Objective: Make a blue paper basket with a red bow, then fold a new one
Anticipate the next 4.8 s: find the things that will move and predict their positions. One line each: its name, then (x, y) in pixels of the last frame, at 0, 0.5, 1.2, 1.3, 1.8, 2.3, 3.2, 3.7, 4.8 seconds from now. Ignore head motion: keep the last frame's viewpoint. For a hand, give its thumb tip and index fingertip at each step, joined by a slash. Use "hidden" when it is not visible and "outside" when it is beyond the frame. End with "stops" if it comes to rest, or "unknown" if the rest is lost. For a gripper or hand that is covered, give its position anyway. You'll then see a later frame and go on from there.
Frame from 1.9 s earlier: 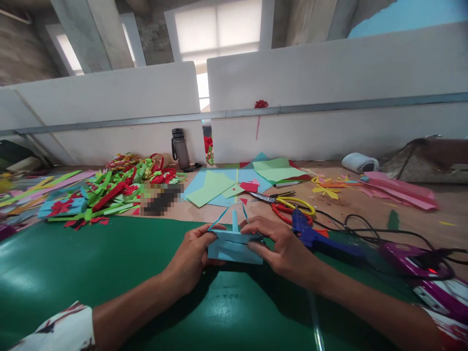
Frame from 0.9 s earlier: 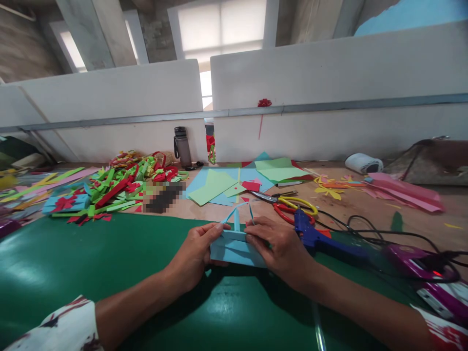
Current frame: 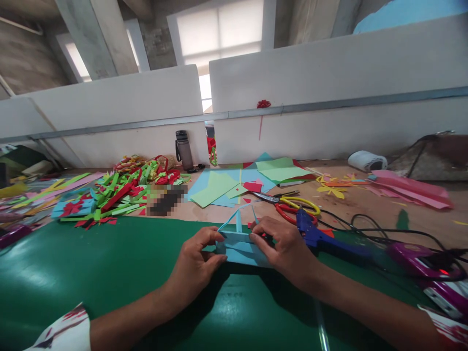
left hand: (224, 254)/(223, 244) (224, 250)/(223, 246) (235, 251)/(235, 236) (238, 252)/(237, 240) (238, 249)/(236, 248) (237, 252)/(235, 247) (237, 244)/(233, 242) (240, 263)/(246, 246) (231, 222)/(257, 241)
right hand: (252, 233)/(253, 241) (252, 237)/(252, 242) (255, 248)/(250, 254) (254, 249)/(249, 254) (256, 260)/(250, 246) (254, 241)/(250, 244) (262, 243)/(256, 238) (258, 240)/(249, 237) (262, 239)/(245, 231)

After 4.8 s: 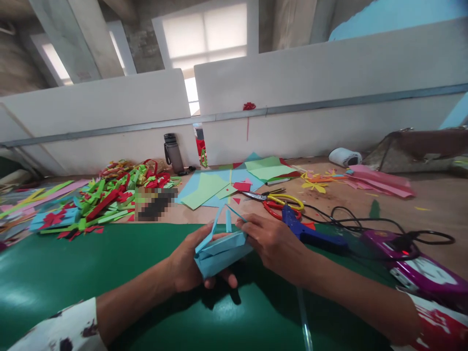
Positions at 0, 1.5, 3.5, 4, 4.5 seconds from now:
blue paper basket: (222, 253) (224, 255) (211, 237) stops
blue hot glue gun: (301, 231) (301, 231) (282, 221) (276, 232) (271, 242)
left hand: (217, 221)/(243, 237) (222, 232)/(248, 251) (206, 217)/(232, 232) stops
right hand: (248, 235)/(232, 229) (247, 232)/(233, 221) (271, 243)/(266, 239) unknown

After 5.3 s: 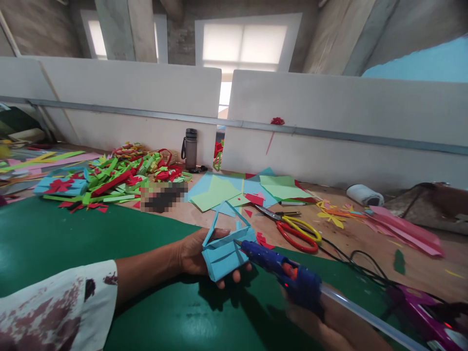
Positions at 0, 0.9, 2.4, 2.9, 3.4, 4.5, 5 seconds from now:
blue hot glue gun: (287, 273) (289, 275) (300, 274) (326, 243) (316, 251) (330, 260) (330, 260)
red paper bow: (263, 240) (263, 240) (263, 240) (263, 240) (263, 240) (260, 249) (263, 250)
right hand: (291, 307)/(273, 268) (288, 310)/(271, 265) (299, 304)/(280, 262) (351, 263)/(327, 236) (359, 273)/(318, 245) (253, 237)/(253, 237) (251, 236)/(257, 240)

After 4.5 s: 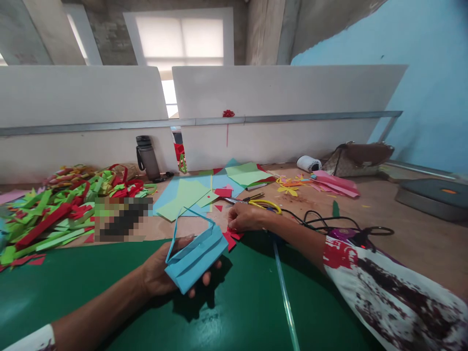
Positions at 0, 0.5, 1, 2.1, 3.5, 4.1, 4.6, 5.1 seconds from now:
red paper bow: (232, 238) (233, 239) (238, 243) (212, 254) (198, 257) stops
right hand: (225, 228)/(226, 228) (222, 228)/(229, 231) (241, 232)/(239, 232) (221, 241)/(222, 254) (210, 242)/(200, 236) (212, 243)/(205, 239) (212, 242)/(202, 227) (211, 244)/(196, 206)

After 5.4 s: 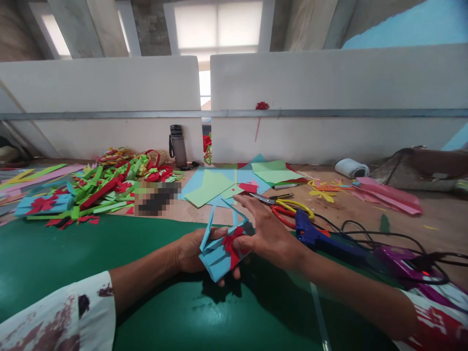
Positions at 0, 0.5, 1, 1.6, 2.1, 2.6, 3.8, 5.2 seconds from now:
blue paper basket: (224, 253) (224, 252) (225, 252) (224, 252) (225, 251) (225, 249) (228, 249) (251, 203)
red paper bow: (233, 246) (232, 244) (232, 245) (232, 245) (232, 245) (233, 242) (235, 243) (254, 203)
left hand: (227, 228)/(247, 247) (227, 227)/(247, 246) (228, 227)/(249, 244) (228, 226)/(248, 244) (229, 227)/(247, 246) (225, 226)/(247, 246) (226, 220)/(249, 246) (222, 210)/(223, 209)
right hand: (238, 239)/(232, 197) (235, 233)/(230, 203) (236, 233)/(230, 204) (236, 233)/(232, 203) (237, 232)/(228, 205) (242, 217)/(238, 201) (247, 226)/(242, 217) (269, 200)/(273, 192)

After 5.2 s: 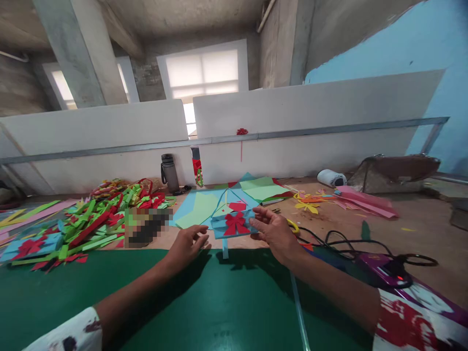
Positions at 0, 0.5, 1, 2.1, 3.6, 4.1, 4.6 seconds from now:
blue paper basket: (233, 223) (239, 215) (240, 210) (237, 213) hidden (207, 186) (206, 185)
red paper bow: (235, 223) (241, 214) (241, 210) (239, 213) hidden (209, 186) (208, 185)
stack of green and blue paper sheets: (200, 209) (201, 209) (202, 218) (212, 229) stops
small folded blue paper strip: (225, 249) (225, 249) (226, 252) (226, 259) hidden hidden (229, 262)
left hand: (209, 233)/(210, 231) (220, 235)/(220, 227) (228, 241)/(228, 235) (222, 213)/(226, 214) unknown
right hand: (247, 219)/(252, 210) (253, 211)/(259, 204) (251, 206)/(258, 200) (249, 207)/(256, 202) unknown

